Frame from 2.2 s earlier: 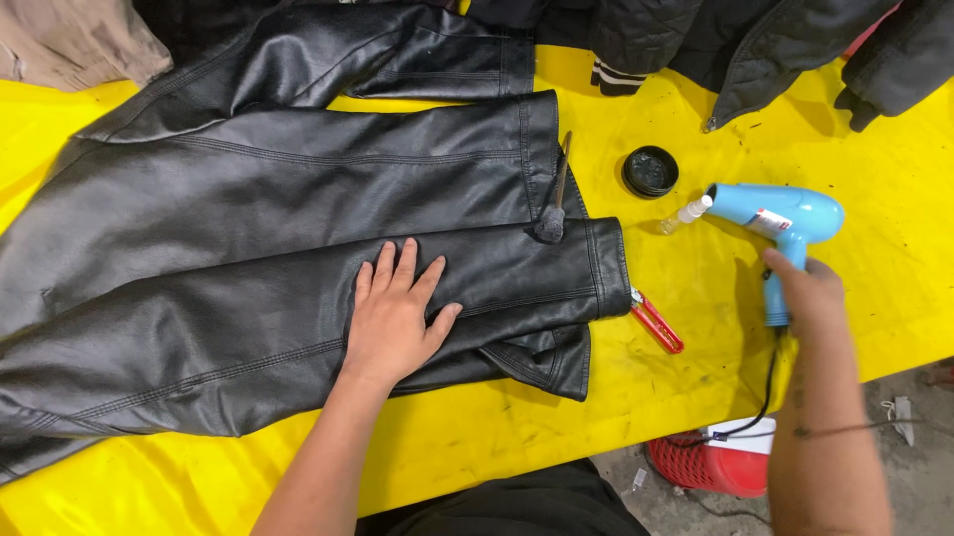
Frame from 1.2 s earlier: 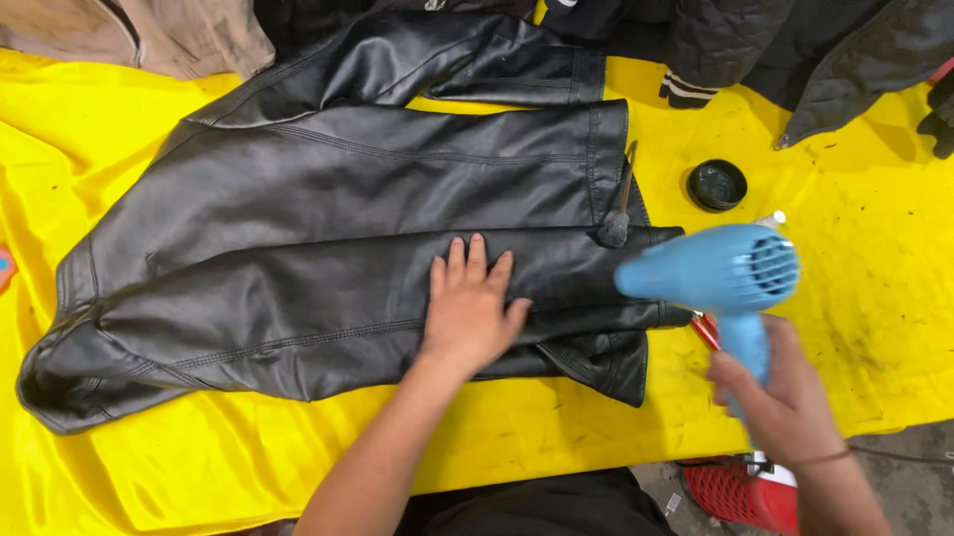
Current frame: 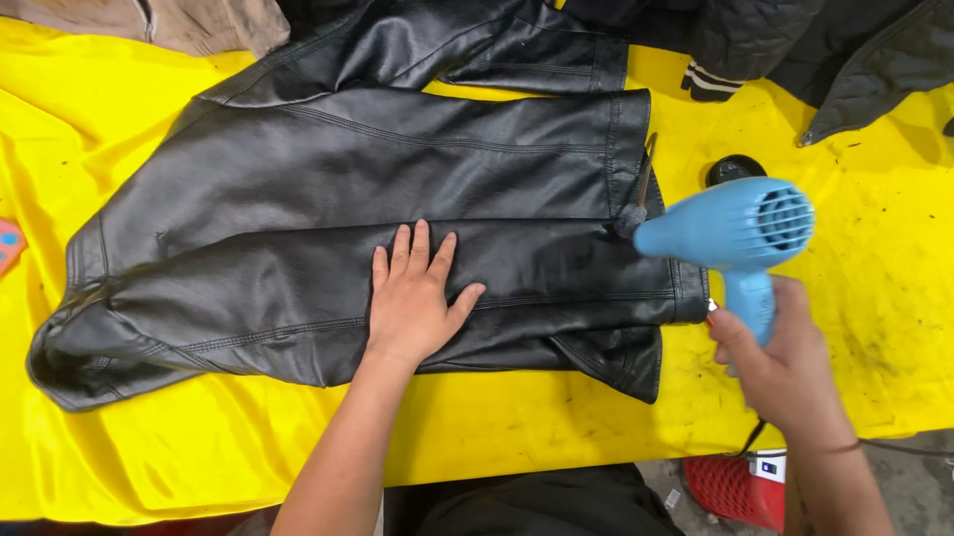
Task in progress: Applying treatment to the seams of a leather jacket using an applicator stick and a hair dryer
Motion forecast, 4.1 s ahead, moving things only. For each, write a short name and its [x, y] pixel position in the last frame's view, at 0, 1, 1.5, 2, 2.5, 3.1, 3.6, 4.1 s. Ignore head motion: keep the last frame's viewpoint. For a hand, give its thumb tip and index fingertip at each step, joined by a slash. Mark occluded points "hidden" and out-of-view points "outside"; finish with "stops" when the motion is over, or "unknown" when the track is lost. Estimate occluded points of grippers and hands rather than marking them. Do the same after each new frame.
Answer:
blue hair dryer: [736, 238] [553, 247] [547, 246] [620, 220] [645, 260] [650, 275] [567, 304] [503, 246]
left hand: [480, 287]/[450, 234] [466, 284]/[450, 245] [364, 242]/[367, 211] [328, 252]/[350, 216] [319, 256]/[335, 219] [397, 260]/[402, 236] [456, 297]/[452, 251] [298, 268]/[320, 229]
right hand: [716, 317]/[748, 292] [563, 332]/[580, 290] [559, 330]/[580, 290] [617, 298]/[642, 264] [650, 341]/[674, 306] [659, 359]/[682, 331] [592, 383]/[607, 343] [522, 336]/[544, 289]

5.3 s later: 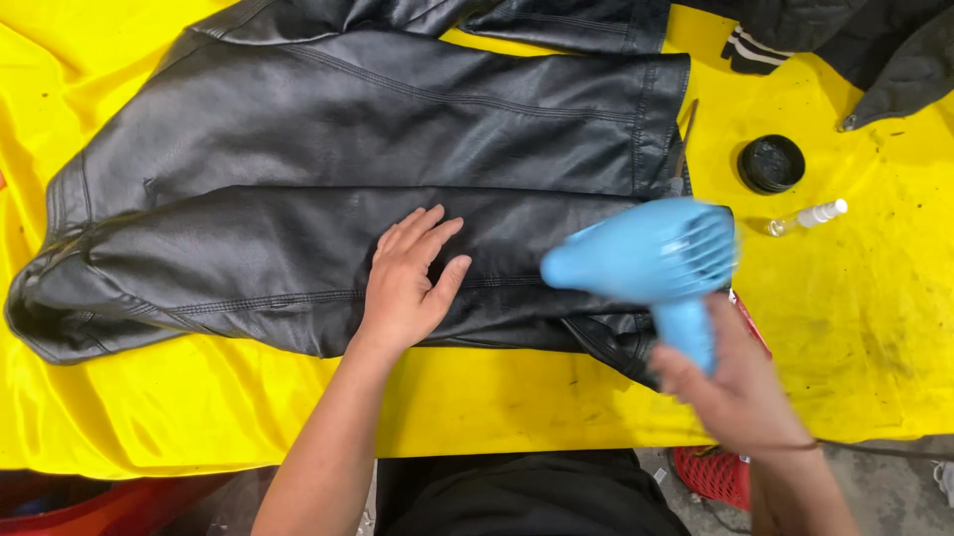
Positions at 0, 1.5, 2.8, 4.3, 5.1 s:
blue hair dryer: [656, 262] [898, 230] [880, 232] stops
wooden applicator stick with cloth tip: [681, 149] [681, 149] [908, 54] [621, 236] [707, 181]
left hand: [464, 258]/[459, 224] [479, 270]/[467, 232] stops
right hand: [657, 353]/[672, 313] [836, 272]/[905, 264] [790, 110]/[807, 116] [554, 265]/[565, 251] [636, 222]/[650, 219]

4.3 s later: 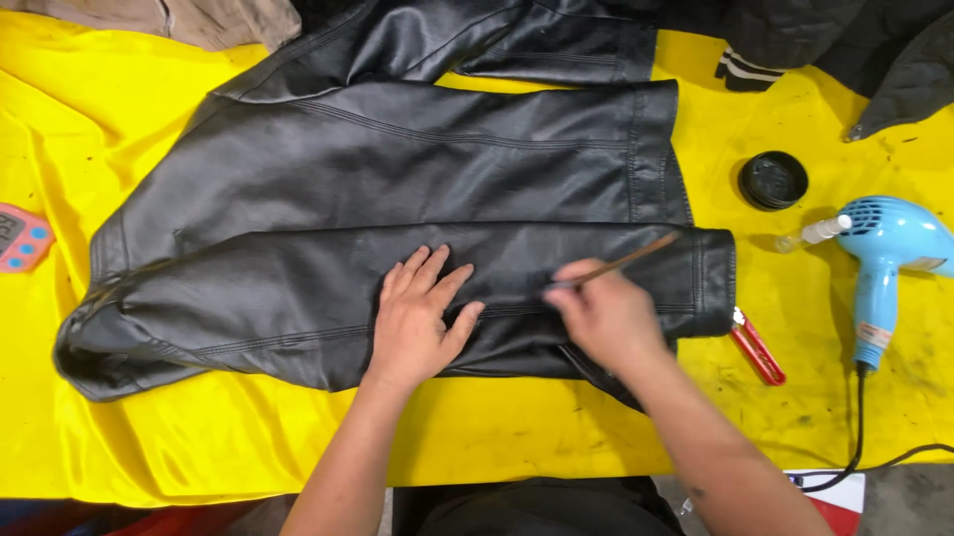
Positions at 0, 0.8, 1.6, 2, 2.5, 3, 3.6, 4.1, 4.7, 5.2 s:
wooden applicator stick with cloth tip: [611, 265] [694, 208] [560, 221] [709, 192] [628, 214] [558, 262] [588, 295] [592, 295] [550, 263] [731, 198]
right hand: [553, 293]/[563, 278] [633, 246]/[648, 243] [508, 266]/[522, 253] [633, 226]/[653, 220] [568, 236]/[580, 228] [514, 285]/[524, 276] [529, 315]/[536, 305] [532, 317]/[540, 305] [512, 283]/[512, 266] [660, 251]/[677, 223]

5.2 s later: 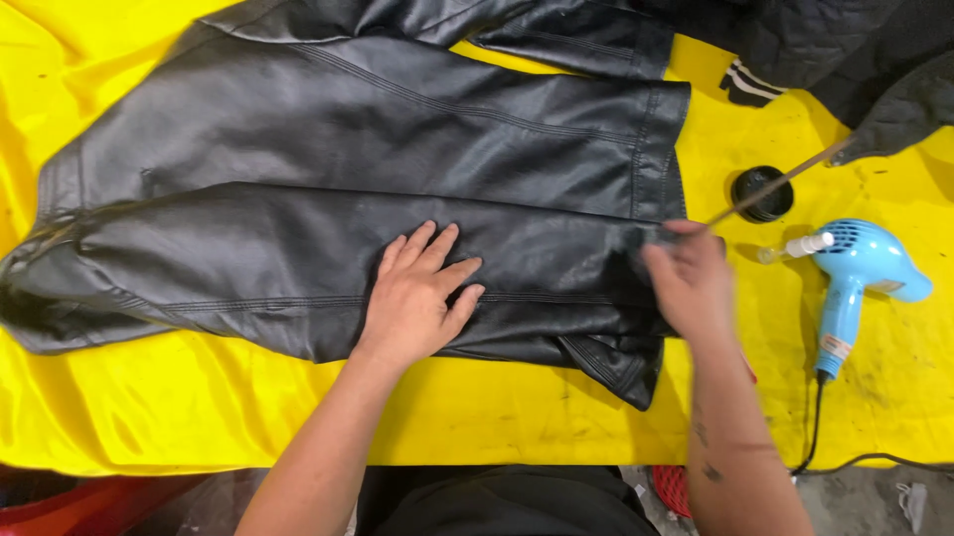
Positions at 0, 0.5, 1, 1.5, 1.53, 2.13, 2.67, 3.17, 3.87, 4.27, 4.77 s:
wooden applicator stick with cloth tip: [741, 204] [734, 181] stops
black leather jacket: [365, 176] [365, 176] [393, 177] [413, 196] [418, 194] [428, 202] [415, 209] [415, 209] [456, 241] [445, 235] [445, 235]
left hand: [477, 288]/[476, 262] [471, 265]/[444, 201] [365, 222]/[337, 224] [264, 256]/[231, 192] [251, 251]/[221, 197] [115, 228]/[121, 218] [288, 334]/[246, 276] [301, 327]/[295, 293] [304, 381]/[336, 335] [496, 349]/[506, 301] [472, 341]/[451, 275]
right hand: [657, 251]/[676, 225] [718, 283]/[760, 247] [692, 223]/[711, 211] [779, 228]/[795, 216] [779, 243]/[792, 232] unknown

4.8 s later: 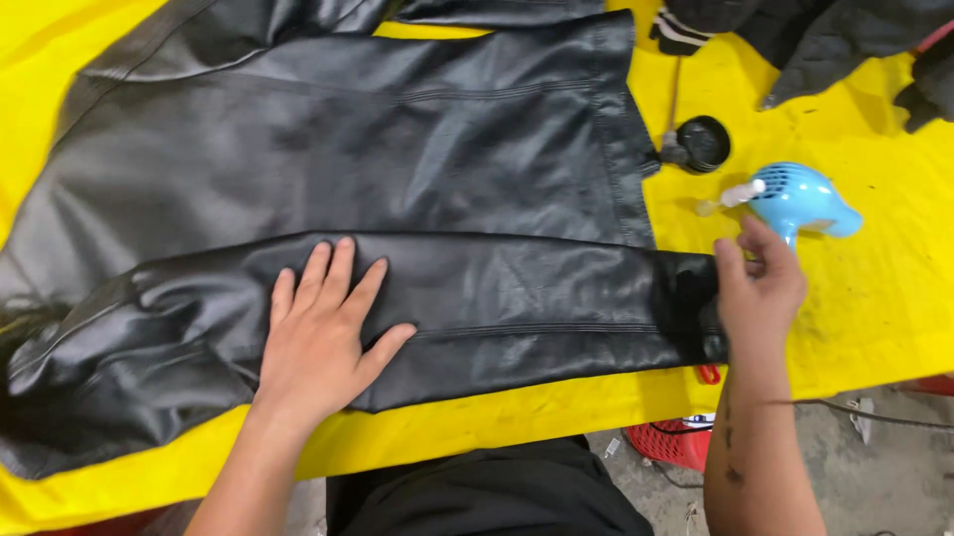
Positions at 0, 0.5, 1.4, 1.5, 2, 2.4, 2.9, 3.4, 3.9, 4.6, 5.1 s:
wooden applicator stick with cloth tip: [674, 112] [674, 112] [674, 112] [674, 112] [674, 112] [674, 112] [674, 112] [658, 90] [735, 87] [742, 77] [751, 67]
black leather jacket: [350, 216] [350, 216] [380, 212] [371, 213] [374, 215] [368, 200] [367, 194] [372, 203] [372, 199] [379, 202] [355, 210]
left hand: [408, 329]/[380, 264] [406, 335]/[380, 272] [400, 334]/[376, 276] [401, 334]/[376, 277] [422, 346]/[387, 280] [506, 360]/[516, 320] [512, 352]/[493, 344] [519, 361]/[501, 342] [521, 364]/[506, 340] [518, 362]/[504, 342] [536, 351]/[533, 307]
right hand: [719, 244]/[740, 222] [773, 188]/[828, 175] [716, 334]/[745, 345] [721, 310]/[755, 293] [727, 290]/[736, 286] [508, 402]/[469, 353] [681, 77]/[686, 78] [651, 131]/[677, 106] [752, 108]/[759, 103] [723, 121]/[710, 111] [733, 83]/[730, 82]

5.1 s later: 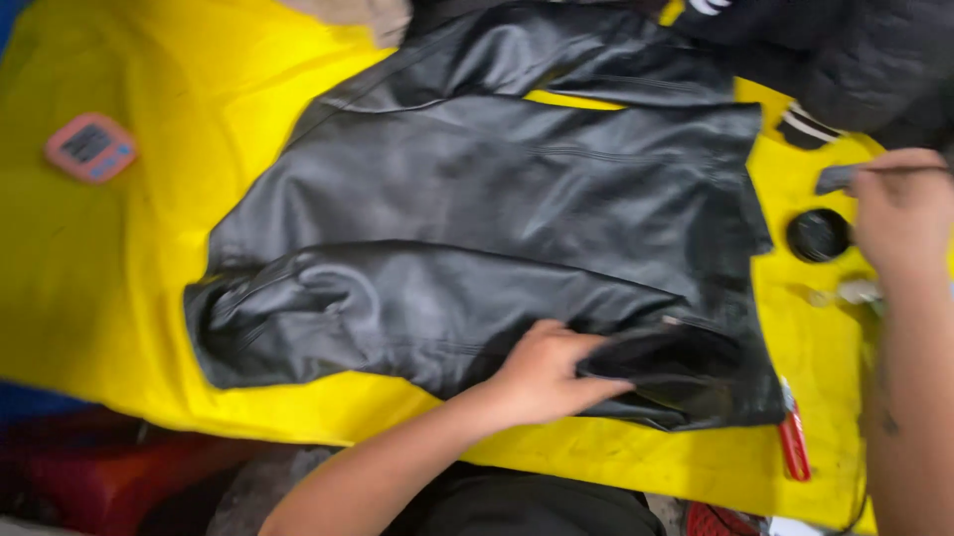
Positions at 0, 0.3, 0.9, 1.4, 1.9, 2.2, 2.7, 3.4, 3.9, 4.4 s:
wooden applicator stick with cloth tip: [887, 170] [848, 193] [689, 287] [649, 240] [636, 283] [608, 243] [568, 253] [547, 235] [460, 246] [403, 233]
left hand: [624, 386]/[627, 347] [717, 494]/[788, 447] [676, 454]/[712, 374] [701, 461]/[707, 417] [559, 406]/[557, 352] [389, 284]/[365, 247] [372, 284]/[359, 246] [372, 291]/[366, 255] stops

